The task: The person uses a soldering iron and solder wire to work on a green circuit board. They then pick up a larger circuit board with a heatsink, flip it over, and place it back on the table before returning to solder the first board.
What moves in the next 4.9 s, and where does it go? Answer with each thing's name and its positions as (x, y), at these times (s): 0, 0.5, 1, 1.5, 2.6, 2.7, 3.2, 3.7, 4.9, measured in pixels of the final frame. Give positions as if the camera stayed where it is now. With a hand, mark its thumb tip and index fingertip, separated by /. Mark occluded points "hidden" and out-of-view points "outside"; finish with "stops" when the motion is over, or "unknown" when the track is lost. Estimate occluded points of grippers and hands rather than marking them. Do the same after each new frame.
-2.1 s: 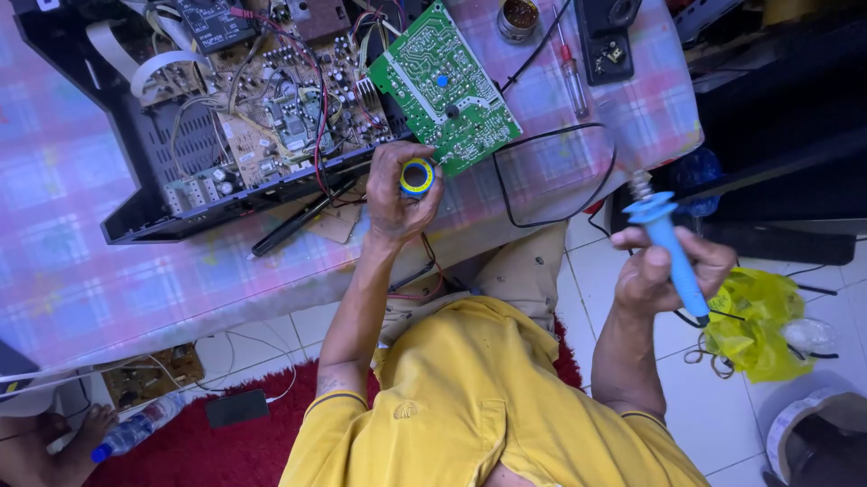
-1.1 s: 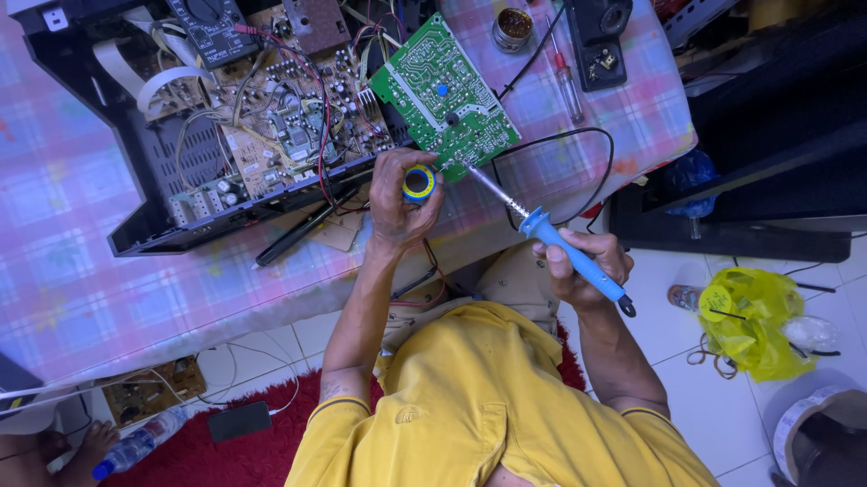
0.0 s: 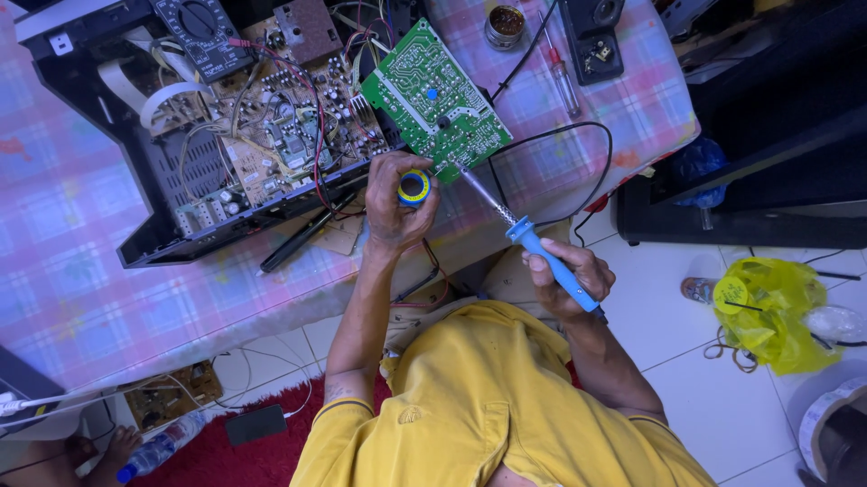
blue-handled soldering iron: (527, 237) (523, 238) (526, 236) (524, 237) (523, 238) (522, 239) (601, 231) (677, 59) (652, 60)
blue and yellow solder wire spool: (413, 187) (415, 187) (417, 189) (420, 186) (409, 199) (409, 204) (428, 209) stops
left hand: (433, 177)/(429, 163) (434, 177)/(428, 166) (435, 179)/(434, 167) (436, 176)/(436, 166) (430, 192)/(422, 174) (430, 197)/(422, 180) (449, 209)/(442, 192) (450, 213)/(435, 183) (444, 214)/(436, 184)
right hand: (532, 252)/(544, 239) (533, 255)/(542, 242) (538, 252)/(545, 240) (534, 252)/(543, 239) (529, 260)/(539, 249) (530, 261)/(538, 248) (618, 252)/(621, 238) (678, 66)/(683, 66) (583, 92)/(593, 87)

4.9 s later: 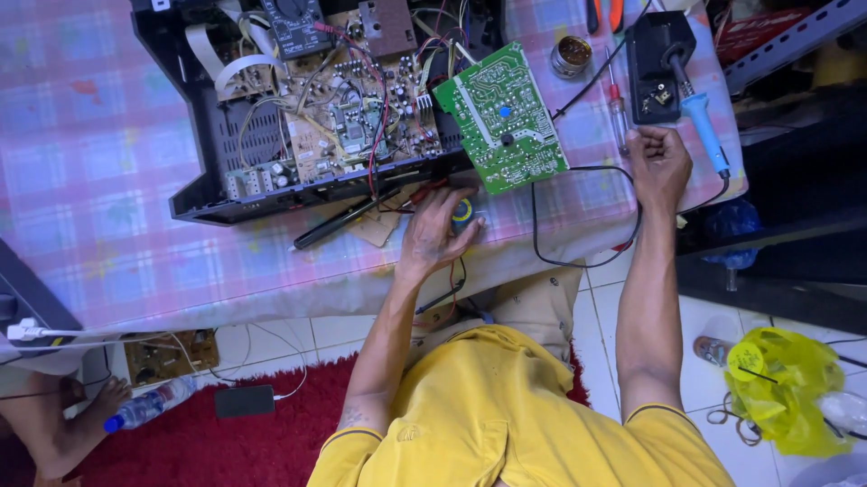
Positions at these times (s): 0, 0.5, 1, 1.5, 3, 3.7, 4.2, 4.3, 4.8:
blue-handled soldering iron: (695, 108) (695, 108) (695, 108) (695, 108) (695, 108) (695, 108) (695, 108) (714, 108) (718, 218)
screwdriver with clear and red handle: (615, 101) (621, 101) (634, 126) (645, 59) (638, 175) (603, 214) (578, 212) (573, 210) (563, 210)
left hand: (477, 225)/(476, 195) (493, 218)/(481, 193) (489, 231)/(479, 206) (492, 228)/(481, 212) (536, 284)/(535, 270) (606, 233)/(616, 226) (570, 232)/(575, 227) (569, 233)/(566, 226) (556, 230)/(555, 220)
right hand: (632, 133)/(642, 130) (620, 136)/(635, 123) (667, 152)/(658, 145) (667, 74)/(675, 69) (683, 204)/(673, 196) (630, 242)/(599, 229) (700, 132)/(714, 122) (707, 130)/(711, 112) (757, 241)/(731, 219)

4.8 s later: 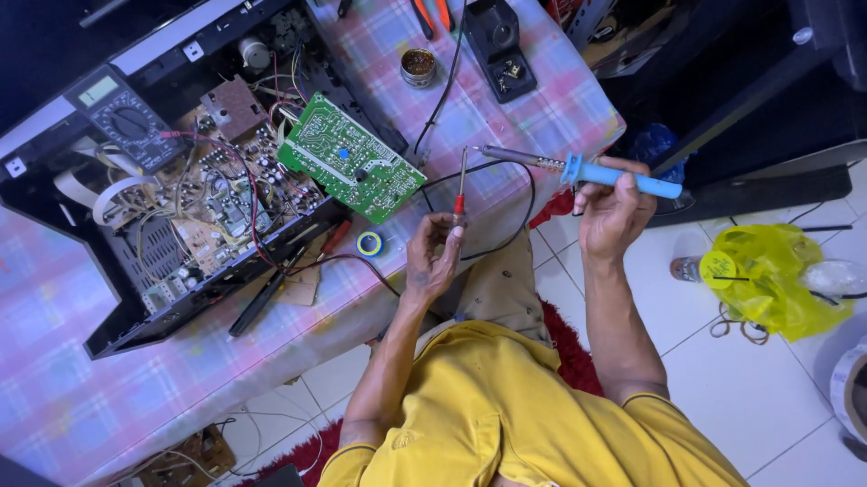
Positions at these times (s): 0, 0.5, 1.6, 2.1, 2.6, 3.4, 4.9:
blue-handled soldering iron: (578, 170) (560, 174) (563, 179) (568, 183) (575, 190) (566, 208) (553, 231)
left hand: (458, 229)/(456, 220) (451, 231)/(448, 222) (441, 233)/(455, 228) (440, 235)/(453, 229) (444, 236)/(451, 228) (451, 237)/(455, 228) (467, 244)/(460, 228)
right hand: (631, 174)/(606, 160) (614, 178)/(593, 167) (618, 191)/(597, 175) (619, 196)/(598, 180) (611, 214)/(597, 195) (589, 248)/(583, 224) (557, 277)/(554, 253)

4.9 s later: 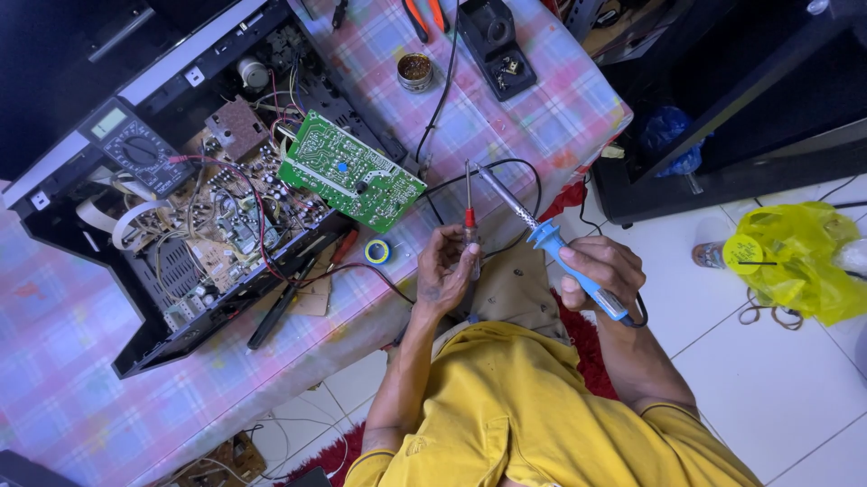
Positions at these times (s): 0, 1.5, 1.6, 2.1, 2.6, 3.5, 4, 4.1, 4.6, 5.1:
left hand: (473, 247)/(465, 231) (472, 249)/(465, 231) (473, 249)/(466, 232) (472, 248)/(456, 230) (473, 248)/(453, 232) (473, 246)/(452, 230) (474, 245)/(455, 231) (473, 244)/(456, 230) (465, 243)/(457, 230) (453, 236)/(471, 231)
right hand: (564, 277)/(560, 253) (565, 273)/(560, 248) (567, 273)/(560, 248) (564, 275)/(559, 250) (565, 275)/(560, 251) (563, 277)/(555, 255) (555, 283)/(545, 262) (554, 284)/(543, 263) (561, 284)/(553, 261) (574, 280)/(569, 254)

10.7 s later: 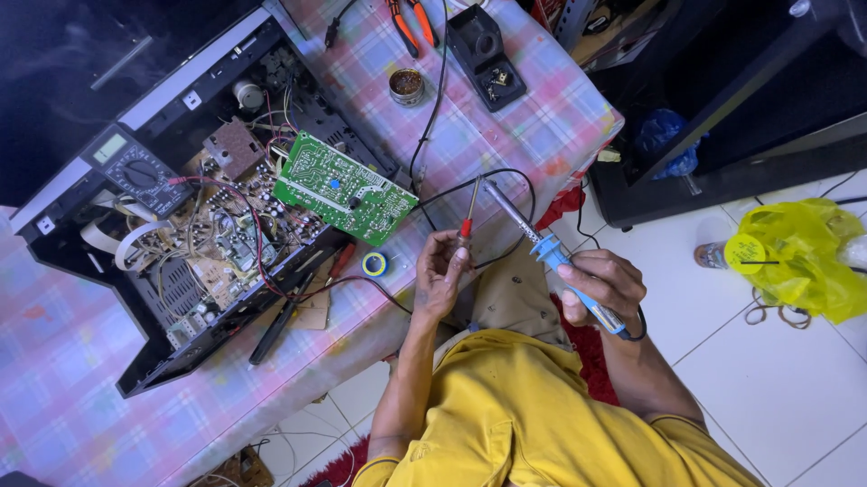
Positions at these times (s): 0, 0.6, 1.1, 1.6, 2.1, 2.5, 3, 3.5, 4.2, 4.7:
blue-handled soldering iron: (549, 250) (550, 254) (556, 252) (563, 82) (523, 58) (523, 61) (524, 68) (515, 77) stops
screwdriver with clear and red handle: (465, 231) (466, 231) (463, 232) (478, 244) (467, 249) (450, 201) (443, 160) stops
left hand: (461, 252)/(460, 236) (466, 252)/(457, 236) (467, 252)/(451, 235) (478, 266)/(466, 252) (461, 274)/(453, 258) (461, 237)/(464, 210) (474, 213)/(458, 177) (484, 214)/(471, 188) stops
right hand: (565, 293)/(556, 272) (567, 294)/(558, 274) (570, 295)/(563, 273) (575, 98)/(570, 79) (541, 61)/(534, 47) (538, 61)/(534, 53) (517, 72)/(535, 60) (497, 129)/(502, 107) (468, 303)/(473, 287) (568, 149)/(592, 120)

